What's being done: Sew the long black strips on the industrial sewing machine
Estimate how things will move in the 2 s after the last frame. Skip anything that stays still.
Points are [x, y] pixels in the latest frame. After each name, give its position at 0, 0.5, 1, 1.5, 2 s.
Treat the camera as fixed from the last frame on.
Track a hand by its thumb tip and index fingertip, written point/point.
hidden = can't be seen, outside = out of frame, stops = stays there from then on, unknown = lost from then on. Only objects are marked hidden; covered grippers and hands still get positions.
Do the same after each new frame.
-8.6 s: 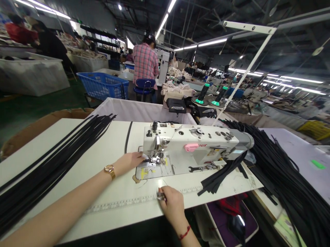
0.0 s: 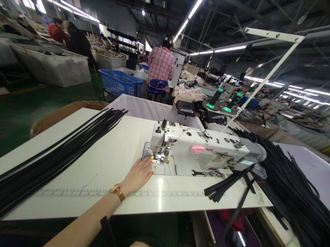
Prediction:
long black strip: hidden hidden [144, 220] [149, 193] [148, 193]

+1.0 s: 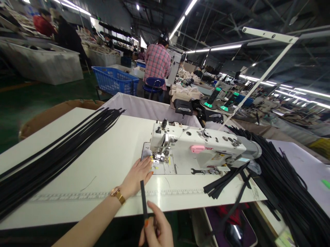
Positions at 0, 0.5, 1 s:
long black strip: [146, 221] [150, 194] [149, 194]
right hand: [150, 210]/[149, 198] [153, 175]/[152, 168] [153, 173]/[151, 168]

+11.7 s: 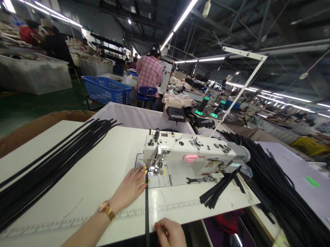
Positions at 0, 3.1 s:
long black strip: [147, 206] [128, 145]
left hand: [146, 184]/[148, 172] [137, 170]/[143, 170]
right hand: [158, 225]/[155, 234] [163, 203]/[160, 206]

